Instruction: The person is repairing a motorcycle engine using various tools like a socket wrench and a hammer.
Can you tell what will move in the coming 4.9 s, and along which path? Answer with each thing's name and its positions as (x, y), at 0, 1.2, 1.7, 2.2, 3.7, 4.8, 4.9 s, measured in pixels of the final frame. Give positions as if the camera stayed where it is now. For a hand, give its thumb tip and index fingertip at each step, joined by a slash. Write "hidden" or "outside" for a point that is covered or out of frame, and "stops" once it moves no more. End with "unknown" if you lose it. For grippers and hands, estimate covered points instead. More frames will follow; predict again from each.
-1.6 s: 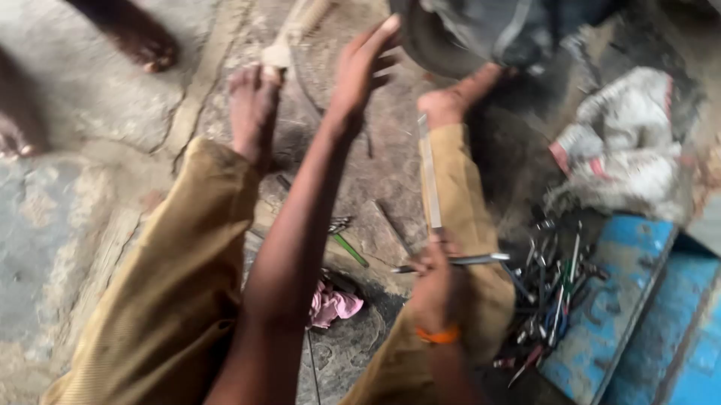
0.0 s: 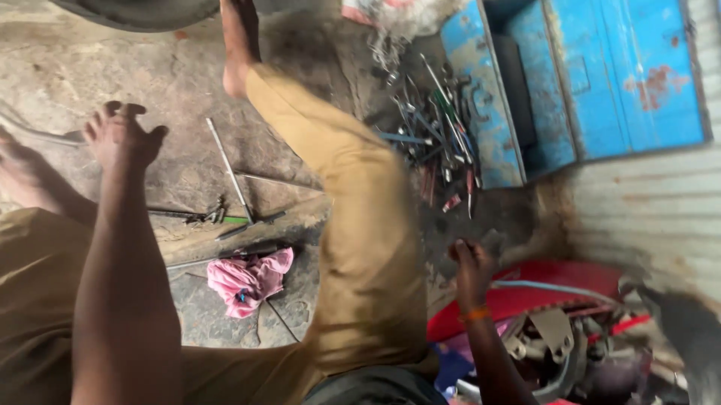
blue plastic socket set case: hidden (515, 78) (510, 72) (520, 67) (332, 72) (334, 67) (334, 67)
right hand: (460, 243)/(456, 239) (502, 109)/(502, 121) (505, 87)/(512, 101) (521, 79)/(531, 92) (355, 75)/(360, 52) (361, 68)/(360, 46) (352, 61)/(348, 37)

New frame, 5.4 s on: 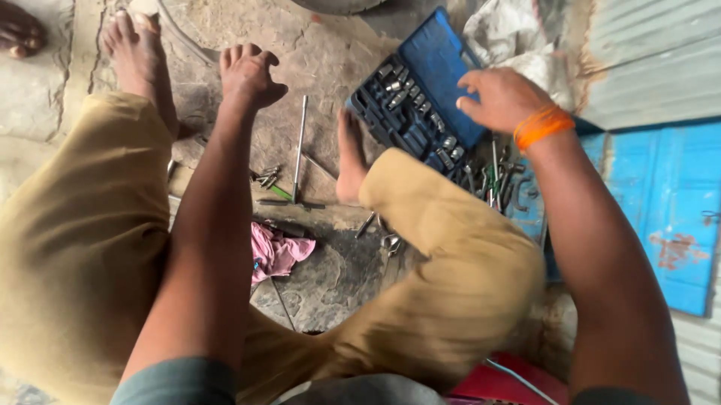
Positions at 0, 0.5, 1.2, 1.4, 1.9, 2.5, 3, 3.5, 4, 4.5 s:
chrome socket: hidden hidden (399, 116) (404, 110) (407, 96) (400, 93) (406, 91) (392, 92) stops
left hand: (280, 90)/(273, 62) (251, 111)/(257, 69) (253, 121)/(260, 60) (253, 124)/(258, 59) (255, 127)/(260, 58) (273, 125)/(256, 49) stops
right hand: (460, 104)/(462, 83) (430, 97)/(431, 92) (398, 122)/(402, 119) (403, 116)/(402, 106) (412, 91)/(405, 87) (408, 86)/(402, 85) (409, 82)/(400, 82) (395, 88)/(393, 87) (393, 96)/(391, 77) (394, 101)/(389, 82)

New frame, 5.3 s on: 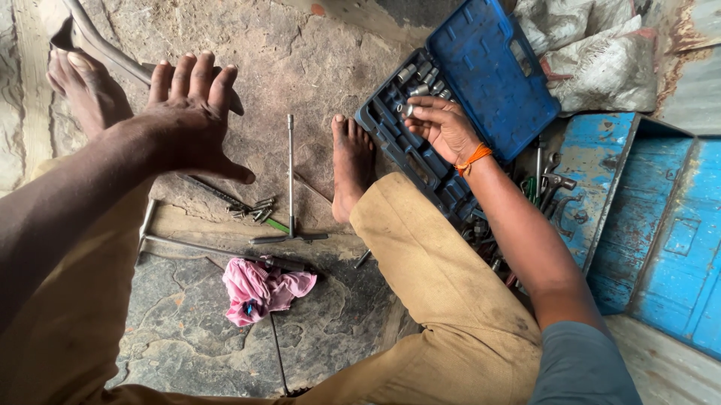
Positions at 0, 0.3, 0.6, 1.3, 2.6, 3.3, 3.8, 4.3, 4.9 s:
chrome socket: (408, 110) (407, 109) (404, 110) (401, 110) (440, 113) hidden hidden hidden hidden
chrome socket: (413, 115) (413, 115) (413, 115) (413, 115) (413, 115) (415, 114) (424, 111) (419, 104) (387, 104)
right hand: (417, 111)/(410, 104) (413, 112)/(406, 99) (415, 106)/(411, 103) (413, 101)/(400, 101) (439, 114)/(438, 107) (417, 114)/(422, 110) (431, 112)/(427, 102) (421, 109)/(430, 99) (389, 115)/(395, 97)

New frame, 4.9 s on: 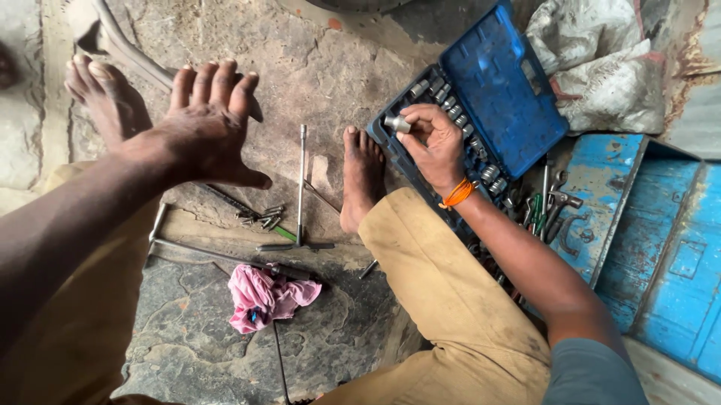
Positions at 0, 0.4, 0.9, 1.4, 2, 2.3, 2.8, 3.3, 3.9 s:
chrome socket: (398, 124) (322, 54) hidden hidden hidden hidden hidden hidden hidden
left hand: (271, 185)/(245, 70) (267, 185)/(245, 70) (266, 187)/(251, 72) (270, 183)/(254, 71) (265, 175)/(259, 65) (263, 169)/(257, 65) (280, 162)/(271, 65) (278, 164)/(271, 65) (285, 161)/(274, 66)
right hand: (400, 134)/(407, 118) (326, 67)/(336, 46) outside outside outside outside (394, 162)/(393, 145) (464, 242)/(469, 230) (454, 285)/(457, 282)

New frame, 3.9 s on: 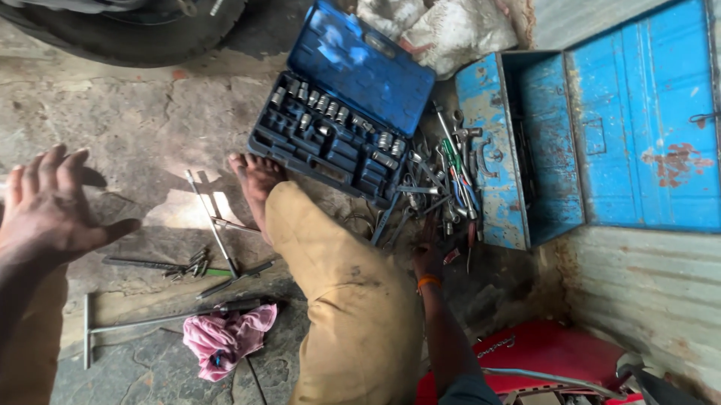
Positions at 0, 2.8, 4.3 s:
long chrome extension bar: (448, 137) (457, 150) (456, 154)
right hand: (416, 248)/(419, 243) (461, 181)/(452, 190) (448, 182)/(454, 181)

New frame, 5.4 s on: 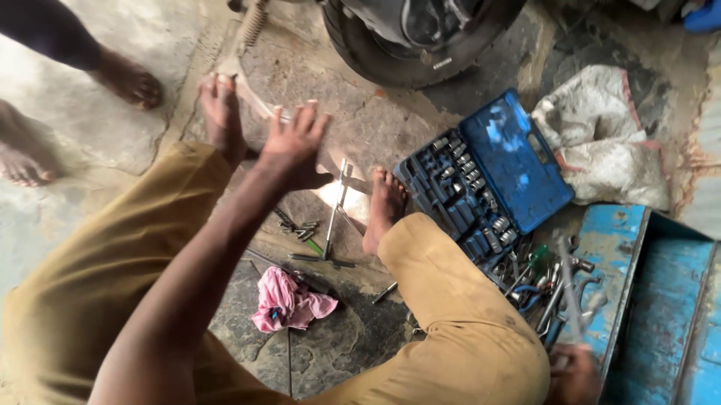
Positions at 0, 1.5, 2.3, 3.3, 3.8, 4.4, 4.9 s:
long chrome extension bar: (570, 295) (318, 278) (431, 224) (456, 252) (449, 249) (448, 239) (444, 220)
steel sliding T-bar handle: (353, 225) (265, 226) (285, 178) (326, 180) (332, 198) (331, 200) (348, 190)
left hand: (333, 179)/(325, 112) (277, 229)/(274, 242) (294, 157)/(298, 179) (324, 170)/(349, 189) (334, 178)/(350, 202) (329, 181)/(353, 201) (348, 195)/(368, 206)
right hand: (581, 376)/(569, 378) (319, 296)/(316, 276) (377, 247)/(376, 235) (420, 232)/(415, 218) (404, 236)/(396, 224) (422, 231)/(412, 220) (407, 220)/(397, 207)

